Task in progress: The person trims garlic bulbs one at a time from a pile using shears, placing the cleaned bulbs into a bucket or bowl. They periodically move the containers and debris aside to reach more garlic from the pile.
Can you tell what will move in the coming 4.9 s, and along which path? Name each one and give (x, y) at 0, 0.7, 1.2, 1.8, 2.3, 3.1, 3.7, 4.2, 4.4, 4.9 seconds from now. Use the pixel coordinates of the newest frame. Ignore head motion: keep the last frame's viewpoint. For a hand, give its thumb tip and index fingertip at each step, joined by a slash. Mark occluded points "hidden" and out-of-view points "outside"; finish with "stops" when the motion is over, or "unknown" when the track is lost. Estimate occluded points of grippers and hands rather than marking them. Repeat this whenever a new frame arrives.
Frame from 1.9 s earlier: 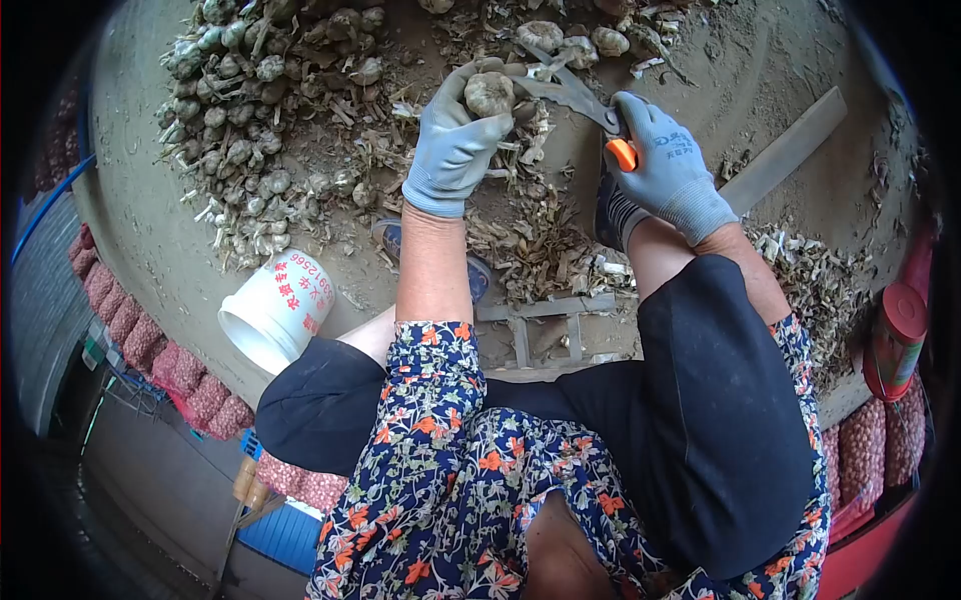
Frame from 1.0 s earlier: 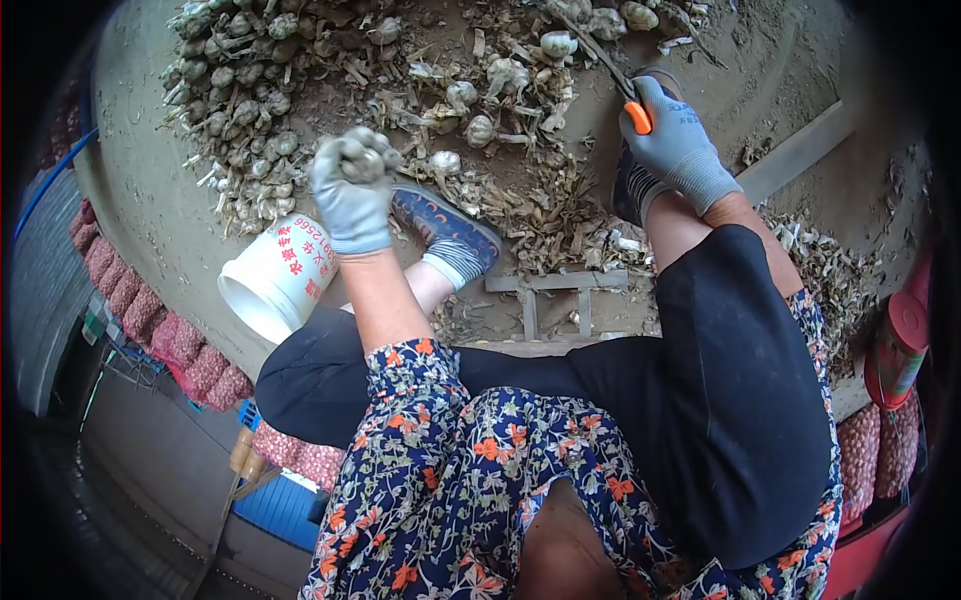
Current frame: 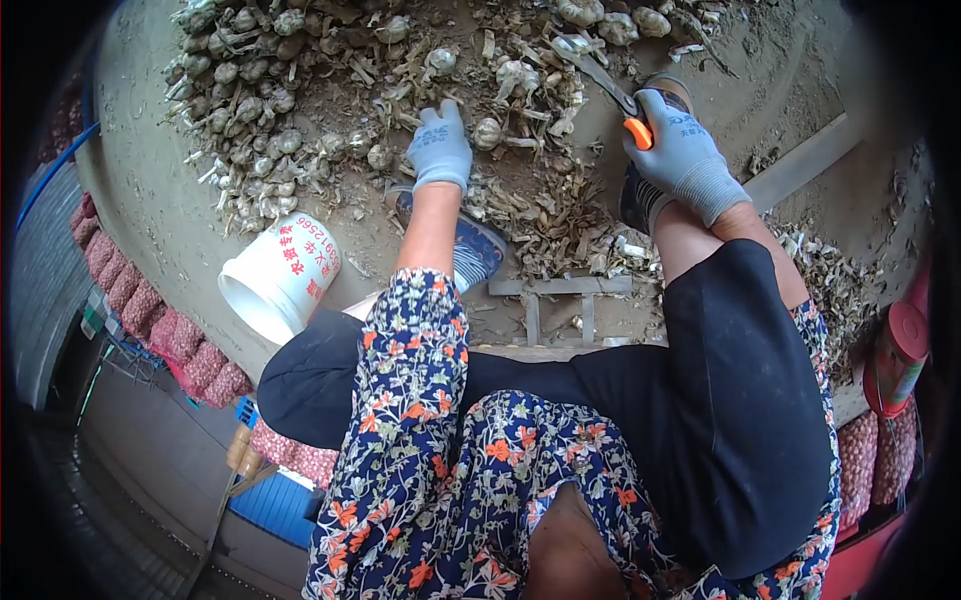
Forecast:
orange-handled shears: (626, 105) (594, 101) (632, 87) (612, 87) (598, 90) (576, 116) (615, 111) (618, 106) (626, 111) (604, 119)
garlic bulb: hidden hidden (500, 93) (417, 125) hidden hidden hidden hidden hidden hidden
garlic bulb: (480, 85) (507, 61) (490, 42) (391, 74) hidden hidden hidden hidden hidden hidden
white garlic bulb: (451, 166) (451, 166) (451, 166) (451, 166) (451, 166) (475, 98) (445, 64) (408, 80) (424, 171) (449, 146)
garlic bulb: (486, 133) (486, 133) (486, 133) (486, 133) (486, 133) (486, 133) (486, 133) (486, 133) (486, 133) (492, 92)
left hand: (458, 138)/(453, 111) (527, 96)/(502, 43) (504, 56)/(499, 33) (383, 99)/(382, 72) (215, 277)/(205, 291) (500, 130)/(469, 70) (486, 69)/(441, 42) (432, 103)/(396, 58) (392, 138)/(416, 126) (518, 113)/(486, 79)
right hand: (628, 139)/(642, 109) (609, 131)/(616, 78) (627, 121)/(649, 98) (600, 121)/(612, 108) (591, 125)/(604, 111) (596, 140)/(588, 82) (629, 145)/(635, 108) (615, 134)/(629, 112) (623, 136)/(639, 114) (628, 151)/(627, 103)

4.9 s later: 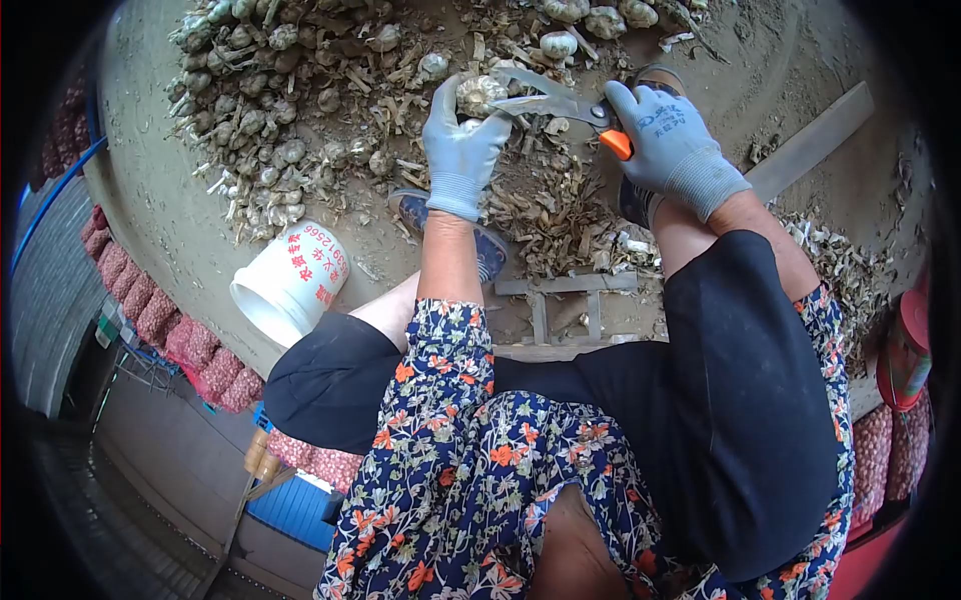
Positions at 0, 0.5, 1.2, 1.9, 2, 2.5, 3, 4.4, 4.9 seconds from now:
orange-handled shears: (595, 114) (585, 119) (592, 108) (571, 105) (575, 110) (570, 101) (542, 131) (552, 132) (552, 126)
white garlic bulb: (441, 150) (469, 119) (480, 104) (492, 107) (473, 120) hidden hidden hidden hidden
garlic bulb: (480, 94) (485, 90) (493, 80) (463, 70) (452, 86) hidden hidden hidden hidden
brownish garlic bulb: (381, 162) (381, 162) (381, 162) (381, 162) (381, 162) (381, 162) (410, 140) (451, 139) hidden
left hand: (506, 113)/(474, 82) (501, 123)/(472, 68) (515, 95)/(473, 51) (434, 63)/(476, 63) (418, 82)/(463, 81) (230, 304)/(229, 319) (426, 142)/(407, 134) (470, 154)/(472, 114) (378, 133)/(358, 123)
right hand: (621, 145)/(617, 96) (608, 149)/(604, 98) (612, 143)/(616, 111) (595, 135)/(601, 101) (600, 142)/(600, 111) (577, 129)/(595, 112) (566, 151)/(557, 114) (573, 161)/(574, 130) (565, 152)/(575, 125)

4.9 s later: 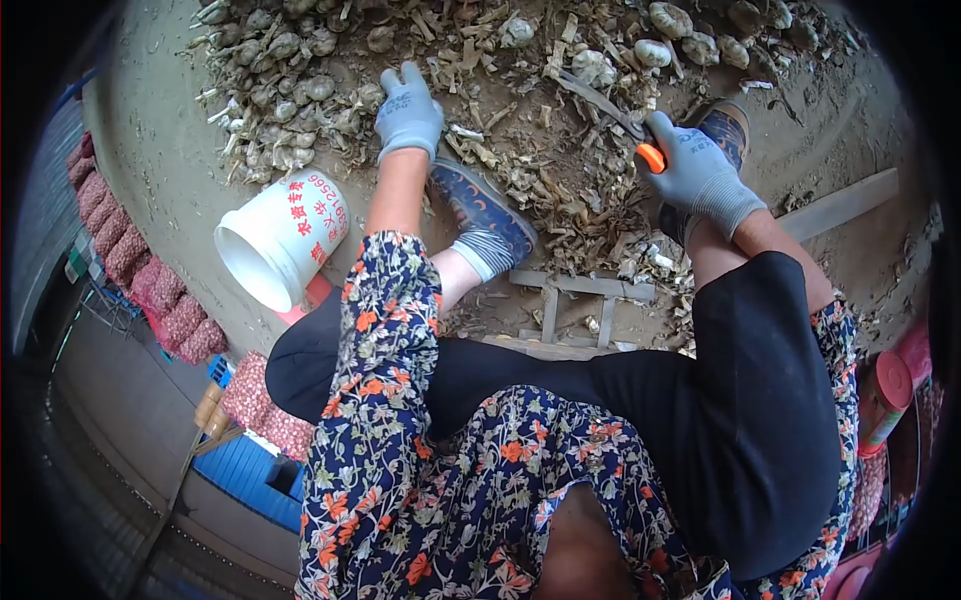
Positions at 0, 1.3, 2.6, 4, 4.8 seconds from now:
orange-handled shears: (635, 130) (663, 128) (650, 119) (643, 114) (682, 111)
garlic bulb: hidden (583, 90) (540, 52) hidden hidden
garlic bulb: (368, 97) (368, 97) (368, 97) (416, 74) (609, 53)
left hand: (434, 86)/(414, 69) (596, 111)/(592, 75) (490, 63)/(502, 16) (435, 72)/(418, 58) (644, 98)/(624, 38)
right hand: (643, 159)/(657, 135) (680, 171)/(688, 135) (649, 172)/(640, 153) (635, 154)/(638, 135) (689, 157)/(702, 126)

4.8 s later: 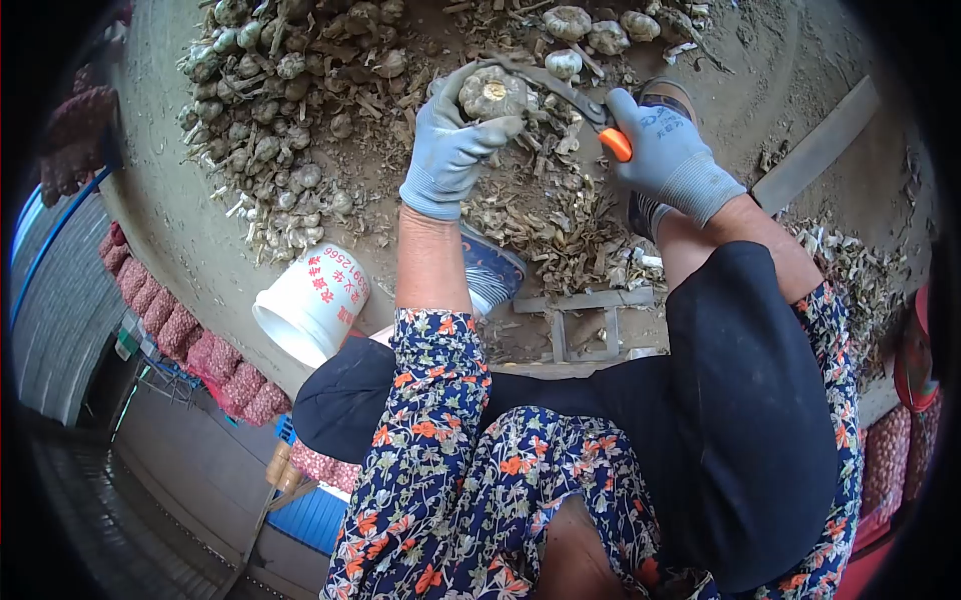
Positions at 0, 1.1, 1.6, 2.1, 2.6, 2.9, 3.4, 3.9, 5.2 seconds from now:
orange-handled shears: (595, 114) (587, 117) (556, 120) (586, 125) (573, 134) (574, 126) (592, 107) (627, 75) (648, 89)
garlic bulb: (493, 94) hidden (417, 138) (491, 147) hidden hidden hidden (487, 130) hidden
brownish garlic bulb: (341, 126) (341, 126) (442, 104) (499, 91) (488, 108) (488, 94) (482, 71) (476, 81) hidden
left hand: (525, 128)/(501, 73) (343, 137)/(313, 131) (454, 122)/(439, 100) (501, 103)/(493, 72) (521, 123)/(507, 91) (510, 111)/(482, 80) (508, 84)/(466, 55) (488, 72)/(489, 71) (375, 137)/(370, 134)
right hand: (617, 157)/(620, 120) (587, 150)/(604, 132) (577, 146)/(577, 104) (586, 158)/(594, 139) (581, 171)/(592, 138) (582, 163)/(594, 141) (595, 150)/(604, 113) (605, 116)/(617, 104) (636, 113)/(651, 97)

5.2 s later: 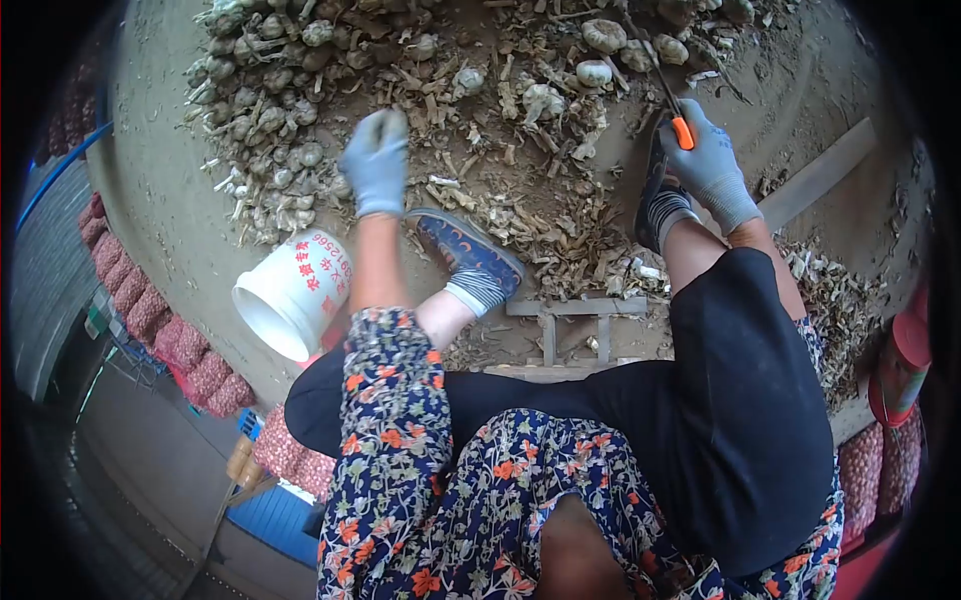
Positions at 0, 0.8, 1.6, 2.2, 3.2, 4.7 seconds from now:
orange-handled shears: (674, 108) (687, 123) (684, 145) (668, 144) (661, 147) (674, 140)
large garlic bulb: (542, 102) (542, 102) (581, 98) (559, 102) (544, 109) (539, 73)
left hand: (398, 117)/(390, 114) (576, 75)/(559, 67) (626, 120)/(608, 71) (593, 108)/(580, 70) (582, 127)/(540, 80) (574, 73)/(562, 57)
right hand: (661, 128)/(675, 116) (683, 150)/(692, 133) (692, 169)/(700, 140) (678, 171)/(681, 130) (672, 169)/(676, 136) (671, 167)/(681, 148)

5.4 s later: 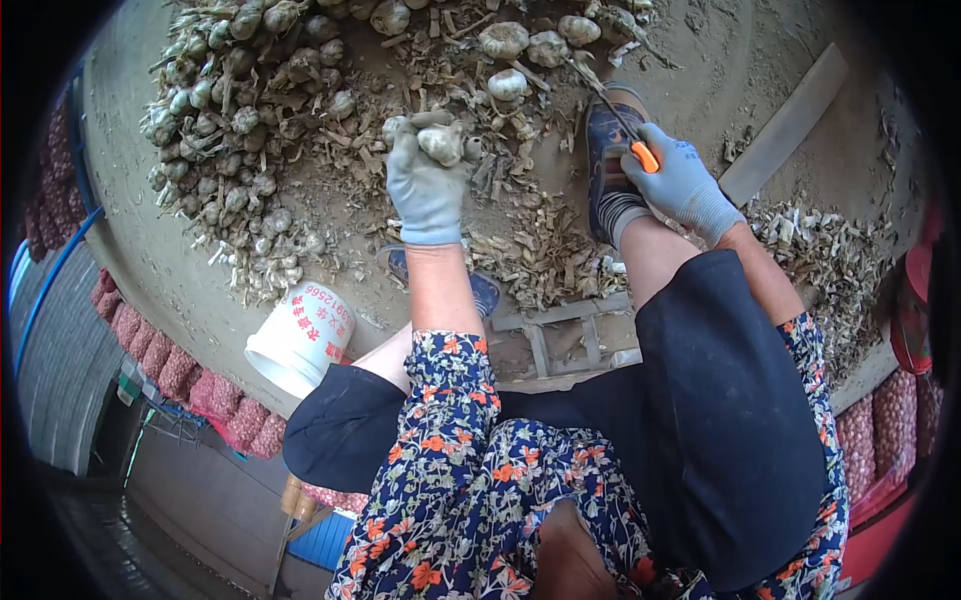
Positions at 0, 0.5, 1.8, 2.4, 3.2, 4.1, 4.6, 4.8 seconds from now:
orange-handled shears: (628, 129) (610, 135) (553, 121) (566, 120) (623, 103) (622, 144) (643, 145) (636, 133)
large garlic bulb: (440, 144) hidden (488, 140) (269, 374) hidden hidden hidden hidden
white garlic bulb: (508, 84) (508, 101) (446, 100) (256, 360) hidden hidden hidden hidden
large garlic bulb: (503, 39) (503, 39) (503, 39) (503, 39) (514, 59) (520, 106) (481, 92) (488, 99)
left hand: (414, 139)/(418, 112) (520, 111)/(489, 88) (434, 95)/(459, 97) (241, 374)/(245, 378) (532, 85)/(491, 32) (532, 137)/(508, 76) (459, 93)/(471, 85) (438, 89)/(467, 78)
right hand: (627, 160)/(642, 150) (629, 164)/(638, 135) (559, 148)/(578, 121) (570, 152)/(587, 130) (635, 140)/(651, 103) (632, 169)/(644, 140) (643, 179)/(654, 154) (630, 165)/(645, 130)

